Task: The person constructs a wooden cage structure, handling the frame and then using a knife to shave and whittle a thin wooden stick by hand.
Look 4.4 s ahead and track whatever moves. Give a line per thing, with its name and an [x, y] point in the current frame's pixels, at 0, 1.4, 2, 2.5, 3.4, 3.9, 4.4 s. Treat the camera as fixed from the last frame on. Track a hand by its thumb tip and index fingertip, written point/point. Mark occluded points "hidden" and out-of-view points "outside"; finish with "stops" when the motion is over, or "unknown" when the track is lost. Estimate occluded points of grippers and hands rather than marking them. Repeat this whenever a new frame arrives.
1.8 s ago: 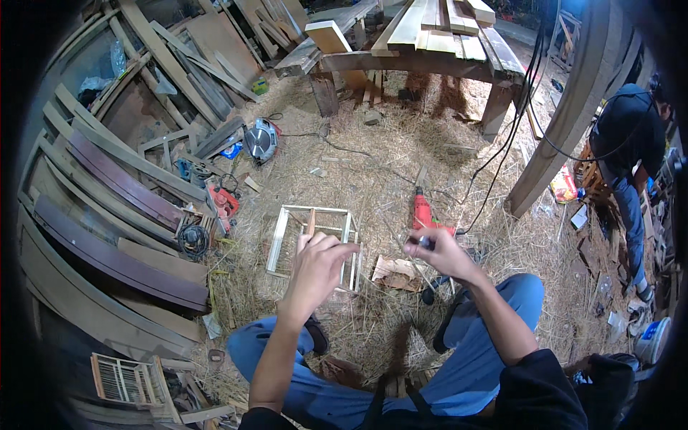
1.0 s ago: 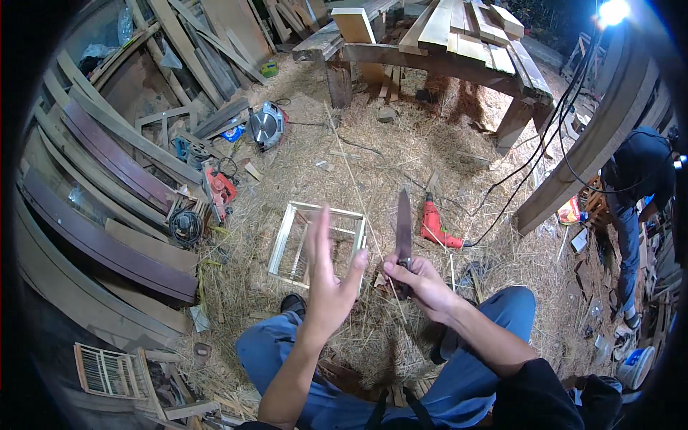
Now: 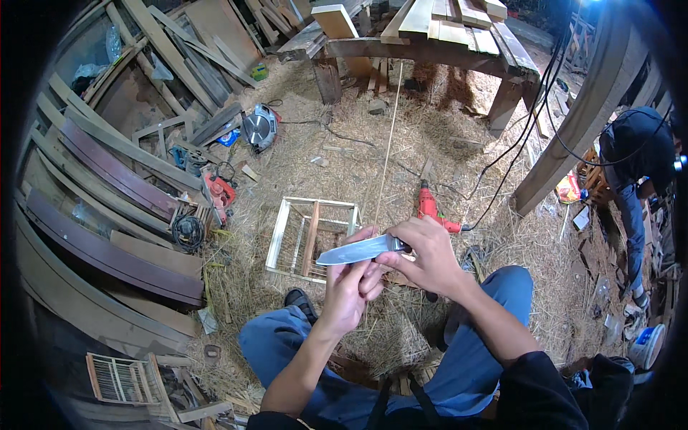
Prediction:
knife with steel blade and dark handle: [368, 248] [400, 225] [444, 202] [420, 220] [380, 254] [404, 239] [418, 219]
long thin wooden stick: [386, 163] [398, 199] [423, 221] [406, 237] [385, 240] [395, 235] [398, 250]
left hand: [366, 253]/[370, 231] [375, 272]/[382, 249] [368, 300]/[379, 281] [363, 300]/[372, 283] [385, 266]/[390, 264] [379, 274]/[384, 253] [383, 282]/[390, 265]
right hand: [379, 262]/[389, 239] [410, 235]/[428, 218] [449, 212]/[468, 207] [426, 232]/[434, 225] [387, 268]/[388, 245] [413, 252]/[418, 225] [407, 247]/[402, 242]

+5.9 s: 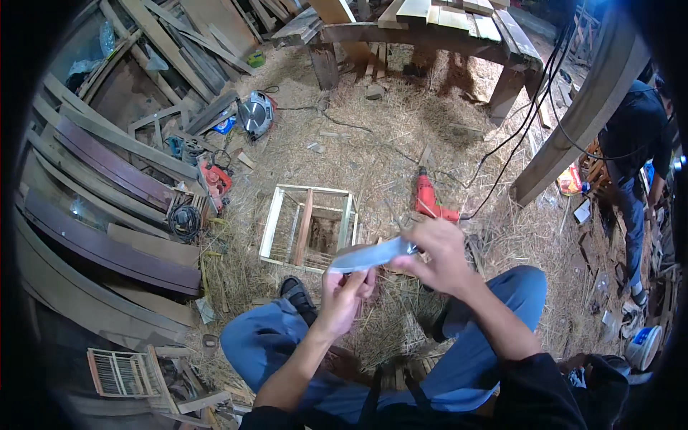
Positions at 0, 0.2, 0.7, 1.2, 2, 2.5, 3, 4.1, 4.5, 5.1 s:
knife with steel blade and dark handle: [378, 254] [364, 277] [411, 210] [390, 237] [382, 285] [378, 306] stops
long thin wooden stick: [378, 243] [379, 246] [406, 233] [376, 240] [340, 280] [296, 256] hidden hidden [354, 237] hidden
pale wooden cage frame: [308, 228] [308, 228] [308, 228] [308, 228] [308, 228] [308, 228] [308, 231] [355, 278] [393, 237] [386, 270]
left hand: [366, 269]/[368, 249] [364, 277]/[366, 255] [380, 286]/[385, 266] [367, 276]/[372, 260] [328, 251]/[334, 247] [281, 247]/[291, 243] [336, 266]/[321, 266] [277, 223]/[297, 229] [340, 237]/[337, 223] [329, 238]/[327, 228]
right hand: [398, 257]/[411, 234] [378, 286]/[386, 259] [415, 232]/[426, 214] [400, 254]/[412, 239] [355, 300]/[354, 294] [367, 266]/[370, 265] [336, 238]/[343, 243] [398, 223]/[400, 229] [443, 185]/[443, 191] [427, 212]/[434, 203]

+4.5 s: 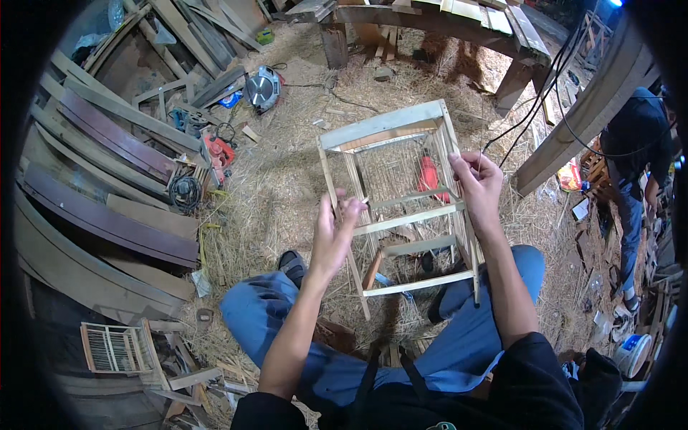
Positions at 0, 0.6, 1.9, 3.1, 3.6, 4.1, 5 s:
long thin wooden stick: [362, 201] hidden [385, 255] [370, 279] [390, 316] [385, 315] [401, 317]
pale wooden cage frame: [400, 204] [391, 238] [365, 225] [346, 207] [366, 205] [364, 198] [373, 212]
left hand: [349, 199]/[345, 188] [337, 202]/[334, 195] [322, 202]/[317, 195] [298, 199]/[295, 186] [317, 200]/[312, 185] [328, 206]/[320, 185] [304, 199]/[311, 187]
right hand: [452, 155]/[451, 162] [435, 180]/[441, 174] [383, 258]/[391, 260] [362, 274]/[370, 277] [362, 264]/[368, 264] [368, 270]/[375, 271] [377, 265]/[382, 265]

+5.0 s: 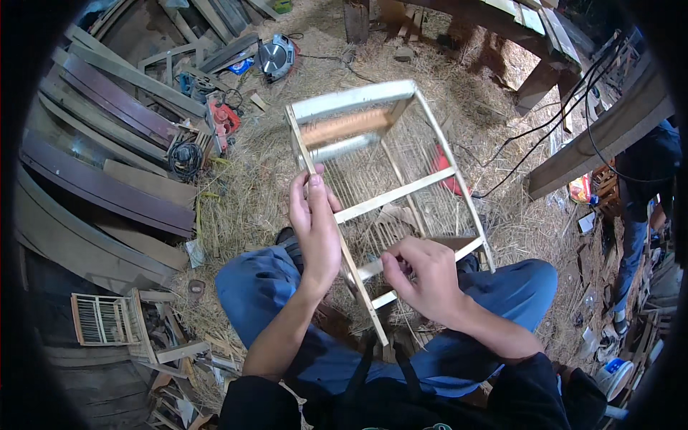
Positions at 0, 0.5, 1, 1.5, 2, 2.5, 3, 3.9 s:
long thin wooden stick: [406, 318] [417, 316] [418, 318] [418, 318] [418, 319] [422, 314] [419, 312] [405, 303]
pale wooden cage frame: [387, 199] [405, 224] [405, 225] [403, 224] [405, 223] [402, 219] [410, 224] [394, 205]
left hand: [314, 178]/[323, 165] [345, 183]/[353, 181] [346, 183]/[355, 182] [344, 183]/[351, 183] [347, 185]/[353, 181] [342, 183]/[350, 178] [360, 191]/[365, 183] [337, 183]/[343, 169]
right hand: [388, 259]/[393, 260] [392, 259]/[398, 261] [392, 261]/[396, 263] [393, 259]/[398, 261] [394, 260]/[398, 262] [398, 254]/[403, 258] [393, 241]/[400, 247] [384, 251]/[383, 259]

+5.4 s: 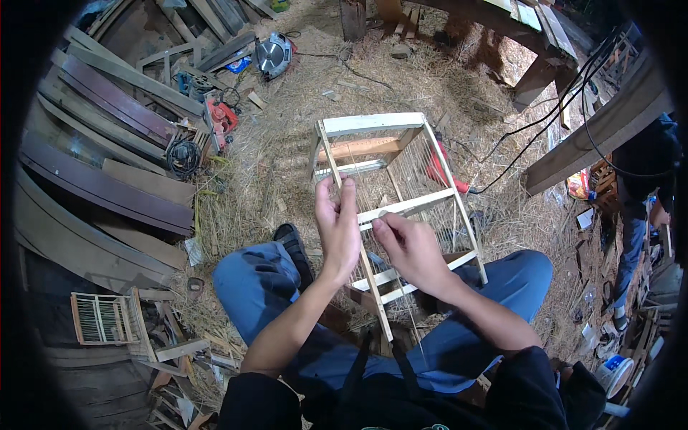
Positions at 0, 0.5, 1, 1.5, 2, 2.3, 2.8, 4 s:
long thin wooden stick: [406, 299] [410, 293] [408, 290] [429, 305] [413, 278] [422, 226] [411, 190] [350, 199]
pale wooden cage frame: [392, 211] [394, 208] [379, 190] [357, 185] [357, 201] [328, 190] [330, 208] [325, 203]
left hand: [349, 181]/[346, 176] [346, 176]/[347, 175] [324, 166]/[328, 170] [302, 166]/[306, 167] [305, 185]/[305, 186] [290, 184]/[284, 185] [342, 215]/[332, 212] [346, 219]/[348, 222]
right hand: [377, 225]/[382, 234] [379, 226]/[384, 232] [375, 238]/[380, 240] [383, 249]/[386, 245] [384, 258]/[389, 258] [420, 230]/[420, 231] [416, 213]/[419, 213] [391, 257]/[392, 249]

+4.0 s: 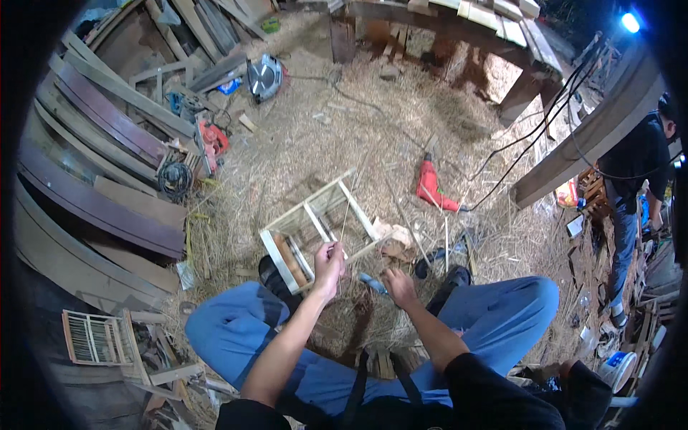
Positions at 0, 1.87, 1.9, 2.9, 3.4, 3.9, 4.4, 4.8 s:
knife with steel blade and dark handle: [376, 285] [398, 248] [399, 248] [498, 148] [385, 249] [405, 240] [441, 187] [440, 198]
long thin wooden stick: [344, 223] [444, 113] [439, 115] [472, 116] [442, 103] [449, 107] [418, 118] [438, 110]
left hand: [340, 243]/[343, 246] [384, 239]/[393, 218] [385, 240]/[394, 217] [397, 256]/[410, 234] [376, 248]/[381, 221] [384, 252]/[388, 223] [380, 244]/[386, 223] [376, 245]/[380, 224]
right hand: [386, 279]/[386, 270] [414, 245]/[412, 215] [415, 245]/[414, 214] [484, 171]/[495, 156] [399, 254]/[403, 224] [416, 240]/[421, 212] [442, 202]/[454, 183] [441, 213]/[449, 191]

